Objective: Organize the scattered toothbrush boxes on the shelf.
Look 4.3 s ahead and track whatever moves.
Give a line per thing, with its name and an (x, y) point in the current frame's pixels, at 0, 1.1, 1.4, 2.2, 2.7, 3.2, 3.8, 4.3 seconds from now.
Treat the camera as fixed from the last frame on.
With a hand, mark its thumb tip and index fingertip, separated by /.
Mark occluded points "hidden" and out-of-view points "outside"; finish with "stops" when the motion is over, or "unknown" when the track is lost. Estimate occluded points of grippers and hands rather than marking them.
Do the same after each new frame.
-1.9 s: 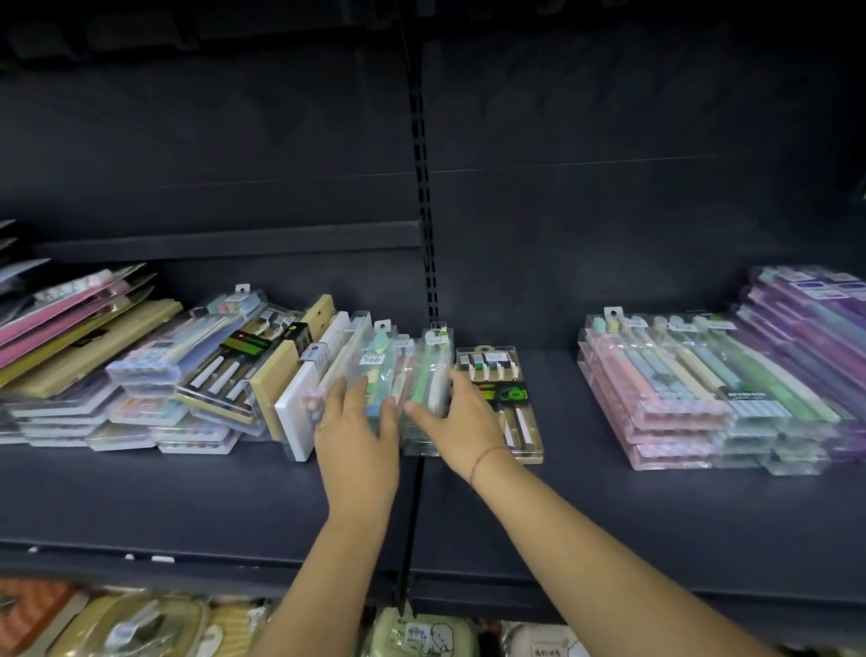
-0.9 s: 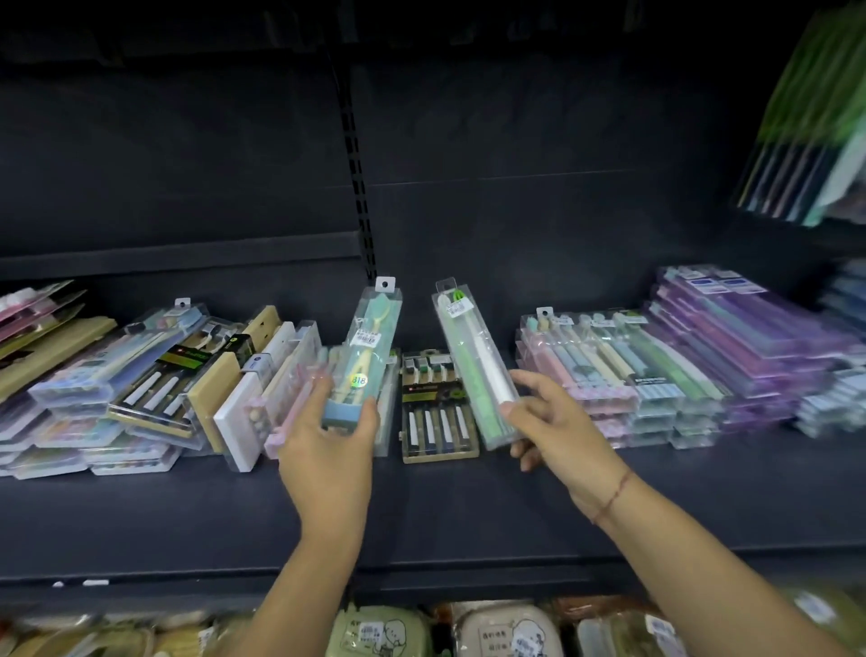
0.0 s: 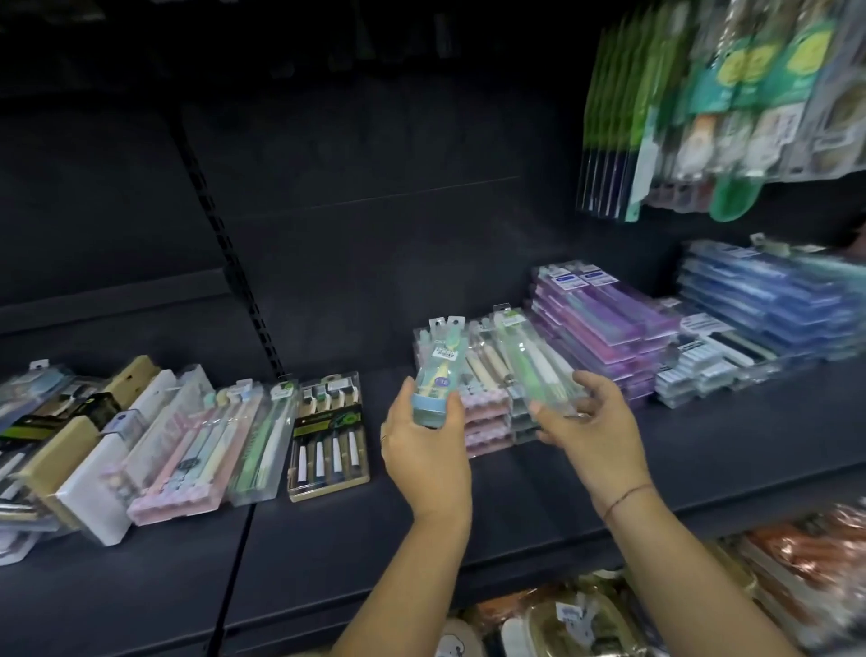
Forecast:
teal giraffe toothbrush box: (438, 373) (440, 370) (448, 365) (546, 336) (692, 293) (735, 332) (724, 310) (695, 321)
clear green toothbrush box: (537, 363) (553, 348) (547, 344) (537, 322) stops
left hand: (450, 387)/(404, 373) (473, 410)/(416, 382) (483, 411)/(421, 379) (478, 406)/(464, 375) (608, 339)/(572, 294) (640, 341)/(613, 304) (619, 347)/(593, 315) (647, 333)/(600, 313)
right hand: (529, 399)/(566, 369) (565, 381)/(591, 358) (551, 372)/(586, 350) (575, 360)/(577, 351) (758, 319)/(744, 311) (777, 359)/(781, 344) (749, 340)/(785, 310) (721, 341)/(748, 310)

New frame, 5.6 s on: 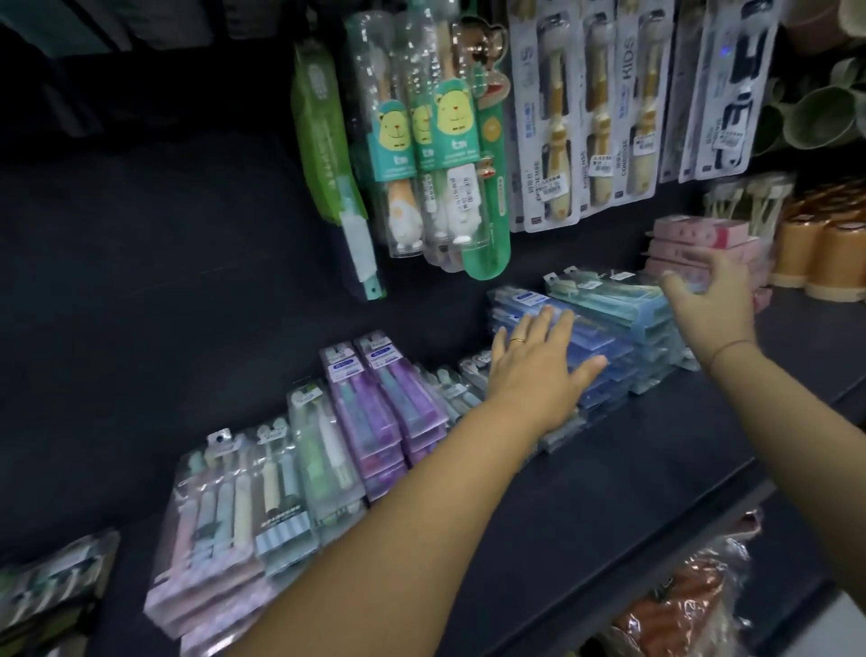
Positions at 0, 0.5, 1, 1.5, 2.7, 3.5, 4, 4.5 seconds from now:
black and gold toothbrush box: (54, 603) (54, 603) (54, 603) (54, 603) (97, 630) (117, 624) (186, 568) (197, 566)
pink toothbrush multipack: outside outside outside outside (187, 502) (202, 498) stops
left hand: (599, 354)/(568, 306) outside outside outside outside outside outside outside
right hand: (663, 272)/(678, 256) outside outside outside (162, 602)/(194, 527) outside outside/(69, 642) outside

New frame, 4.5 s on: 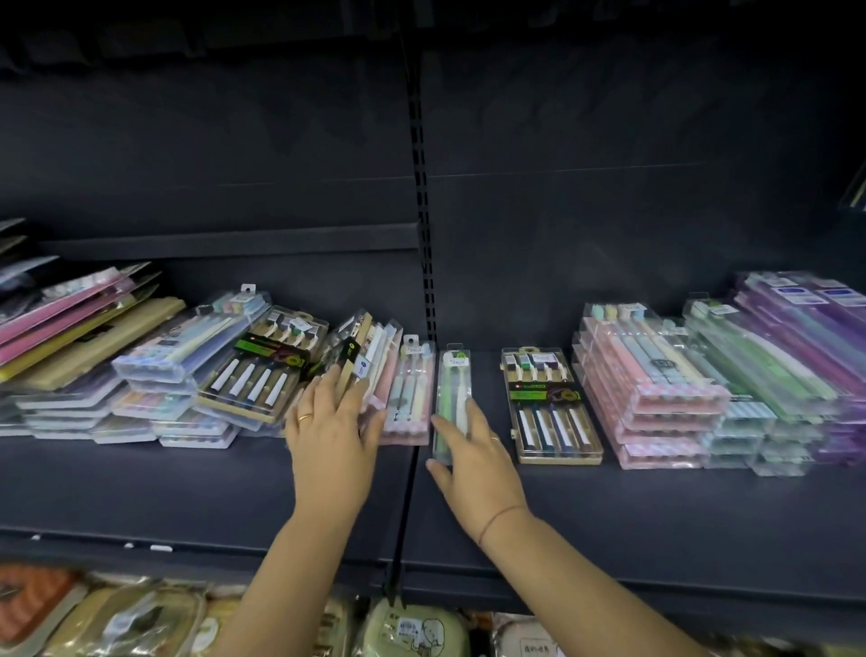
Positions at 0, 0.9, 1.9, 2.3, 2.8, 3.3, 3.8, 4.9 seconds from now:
clear green toothbrush box: (452, 400) (759, 337) (770, 336) stops
black and gold toothbrush box: (549, 404) (549, 404) (549, 404) (549, 404) (549, 404) (535, 413) (518, 425) (563, 413)
black and gold toothbrush box: (338, 355) (338, 355) (338, 355) (337, 367) (376, 372) (518, 403) (517, 399) (562, 390)
left hand: (377, 420)/(362, 390) (630, 383)/(596, 331) (455, 383)/(426, 348) (352, 417)/(313, 385) (404, 410)/(395, 390) (515, 468)/(484, 408) (516, 447)/(499, 396) (478, 423)/(472, 374)
right hand: (430, 452)/(429, 404) (778, 397)/(802, 351) (606, 415)/(615, 385) (468, 452)/(491, 408) (431, 406)/(424, 402) (524, 424)/(535, 404) (529, 462)/(538, 399) (533, 475)/(555, 412)

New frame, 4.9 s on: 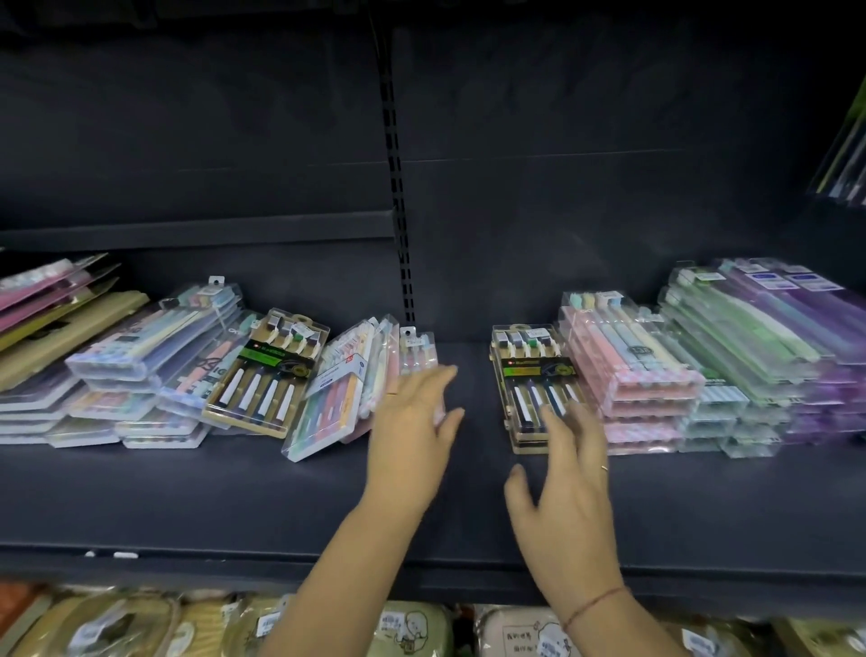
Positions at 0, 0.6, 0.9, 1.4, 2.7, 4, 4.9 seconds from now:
pink toothbrush multipack: (419, 359) (430, 414) (462, 450) (510, 379) (635, 326) stops
white case of rainbow pastel toothbrushes: (334, 387) (334, 375) (335, 379) (340, 379) (668, 284) (459, 445) (430, 418)
left hand: (458, 414)/(450, 365) (393, 421)/(369, 393) (387, 438)/(350, 376) (363, 413)/(336, 373) (582, 429)/(544, 376) (432, 415)/(371, 389) (413, 405)/(355, 396)
right hand: (512, 465)/(533, 401) (422, 479)/(437, 414) (417, 517)/(474, 462) (499, 461)/(523, 397) (702, 281)/(686, 260) (471, 465)/(491, 411) (435, 477)/(436, 418)

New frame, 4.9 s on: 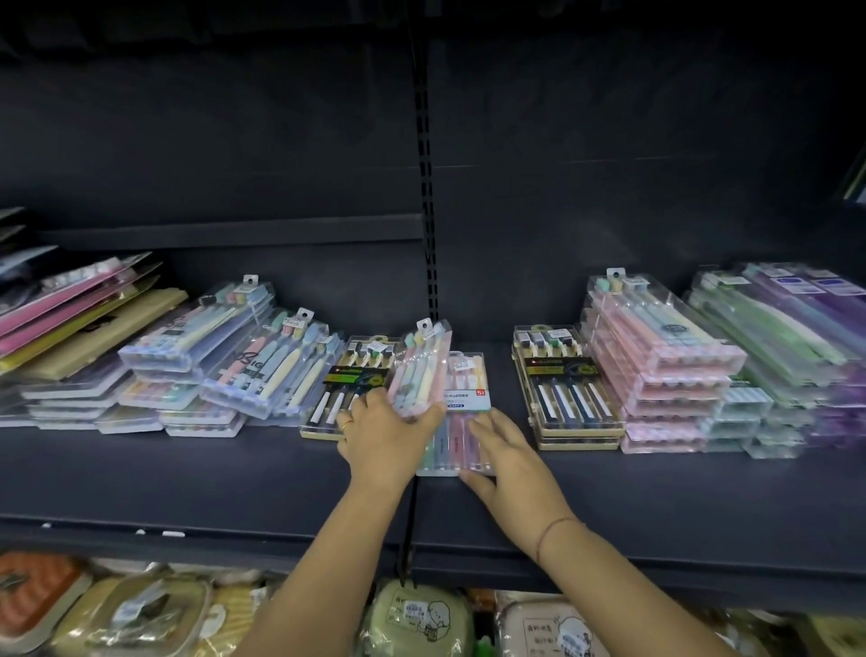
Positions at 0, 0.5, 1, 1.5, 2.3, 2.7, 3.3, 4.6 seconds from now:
black and gold toothbrush box: (349, 387) (349, 387) (349, 387) (349, 387) (363, 380) (358, 351) (524, 369) (522, 372)
pink toothbrush multipack: (421, 368) (436, 375) (639, 278) (666, 310) stops
white case of rainbow pastel toothbrushes: (457, 413) (469, 386) (477, 398) (470, 396) (437, 390) stops
left hand: (441, 400)/(384, 391) (437, 428)/(432, 380) (542, 466)/(516, 404) (491, 436)/(505, 404) (388, 412)/(335, 396) (387, 379)/(332, 377) (561, 401)/(486, 374) (515, 377)/(497, 382)
right hand: (462, 470)/(463, 414) (440, 388)/(450, 410) (708, 297)/(724, 288) (675, 331)/(698, 294) (431, 436)/(430, 392) (496, 415)/(513, 379) (612, 457)/(620, 420) (568, 387)/(560, 391)

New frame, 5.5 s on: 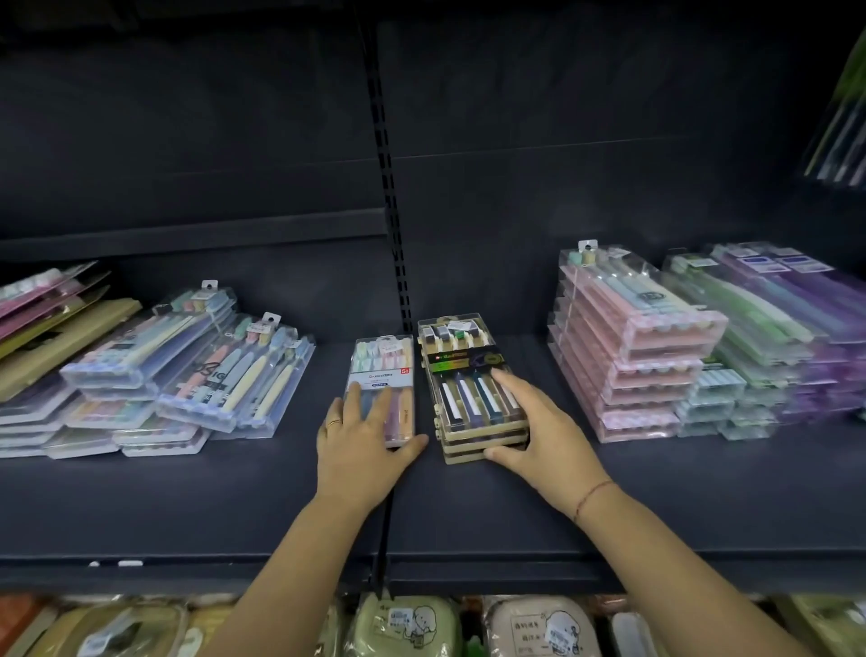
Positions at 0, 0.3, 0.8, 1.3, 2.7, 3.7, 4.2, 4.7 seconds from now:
black and gold toothbrush box: (472, 415) (438, 405) (424, 401) stops
black and gold toothbrush box: (471, 398) (437, 388) (423, 385) stops
black and gold toothbrush box: (468, 374) (437, 365) (420, 363) stops
white case of rainbow pastel toothbrushes: (380, 390) (337, 391) (316, 396) (316, 396) (316, 396) (318, 393) (302, 399) (310, 394)
blue toothbrush multipack: (226, 373) (226, 373) (226, 373) (221, 368) (514, 377) (492, 383) stops
left hand: (425, 429)/(387, 379) (375, 429)/(337, 383) (241, 396)/(182, 392) (209, 384)/(164, 394) (429, 410)/(420, 364) (334, 420)/(293, 412) (266, 426)/(245, 407) (261, 402)/(269, 379)
right hand: (485, 453)/(488, 367) (450, 437)/(457, 360) (335, 472)/(330, 396) (299, 478)/(318, 407) (539, 403)/(544, 381) (491, 420)/(499, 379) (312, 461)/(306, 403) (299, 442)/(301, 391)

